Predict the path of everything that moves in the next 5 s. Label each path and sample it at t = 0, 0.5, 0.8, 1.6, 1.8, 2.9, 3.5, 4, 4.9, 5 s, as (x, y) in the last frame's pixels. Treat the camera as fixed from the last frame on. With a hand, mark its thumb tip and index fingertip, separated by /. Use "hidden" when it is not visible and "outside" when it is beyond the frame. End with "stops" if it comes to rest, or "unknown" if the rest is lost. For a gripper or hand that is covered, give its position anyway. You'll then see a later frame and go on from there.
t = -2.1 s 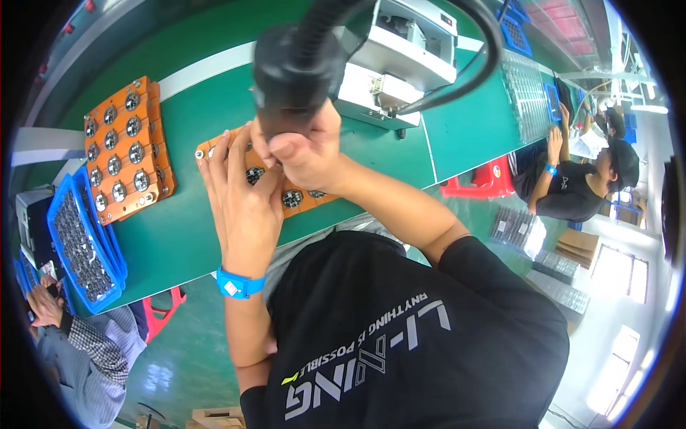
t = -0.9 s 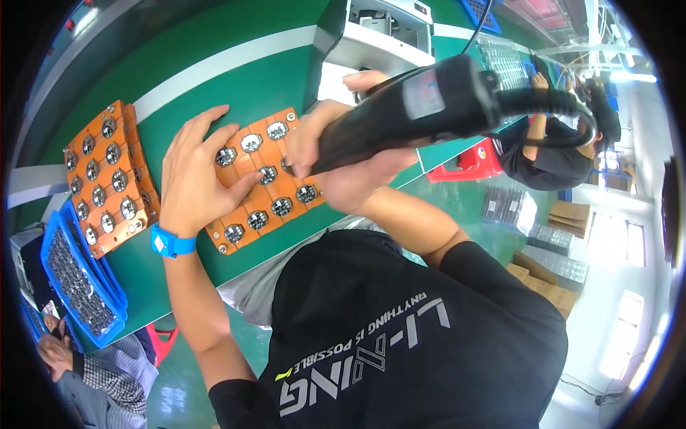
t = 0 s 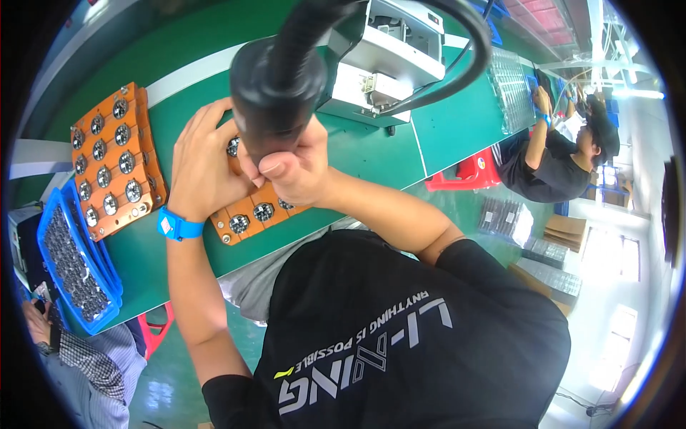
black electric screwdriver: (274, 102) (474, 83) (491, 63) (325, 129) (326, 132) (279, 85) (497, 63) (353, 107) (228, 116) (225, 106)
left hand: (253, 169)/(250, 127) (263, 145)/(253, 110) (246, 146)/(243, 115) (243, 172)/(235, 130) (239, 174)/(231, 131) (244, 170)/(241, 129) (248, 166)/(252, 119) (238, 179)/(237, 130) (236, 186)/(234, 140) (236, 183)/(236, 138)
right hand: (262, 171)/(241, 103) (499, 112)/(431, 30) (527, 109)/(489, 30) (313, 185)/(277, 90) (322, 192)/(283, 94) (284, 137)/(259, 60) (519, 89)/(479, 33) (380, 156)/(302, 68) (215, 189)/(200, 133) (216, 180)/(200, 123)

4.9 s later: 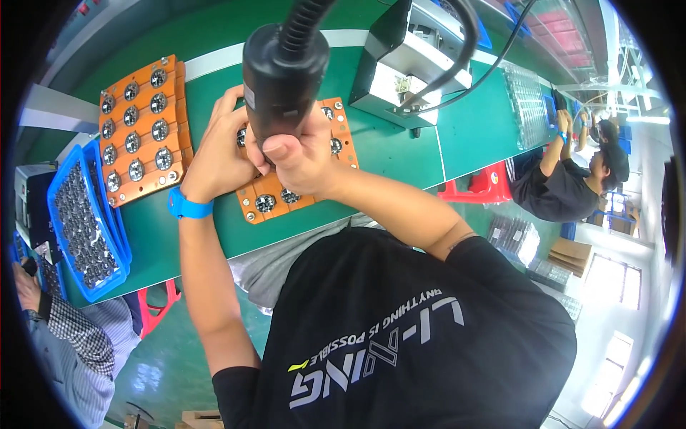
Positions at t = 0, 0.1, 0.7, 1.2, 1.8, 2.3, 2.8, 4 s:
black electric screwdriver: (282, 86) (281, 77) (538, 66) (482, 75) (302, 112) (227, 90) (464, 62) (281, 98)
left hand: (267, 162)/(272, 117) (267, 159)/(274, 115) (259, 138)/(253, 98) (254, 150)/(252, 108) (246, 170)/(242, 121) (237, 174)/(234, 132) (253, 163)/(260, 113) (237, 173)/(240, 129)
right hand: (262, 150)/(248, 100) (266, 141)/(249, 91) (562, 91)/(519, 35) (511, 97)/(449, 43) (294, 176)/(260, 85) (207, 153)/(212, 90) (473, 105)/(426, 11) (283, 149)/(244, 78)

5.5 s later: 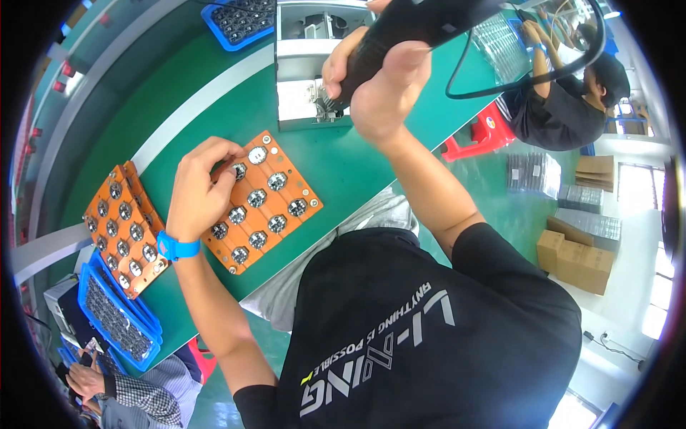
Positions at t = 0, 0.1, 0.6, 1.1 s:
black electric screwdriver: (402, 34) (394, 28) (268, 76) (243, 99)
left hand: (226, 169)/(238, 153) (226, 173)/(239, 153) (228, 185)/(241, 160) (224, 191)/(235, 168)
right hand: (413, 52)/(372, 15) (385, 47)/(366, 25) (256, 125)/(242, 65) (231, 144)/(220, 87)

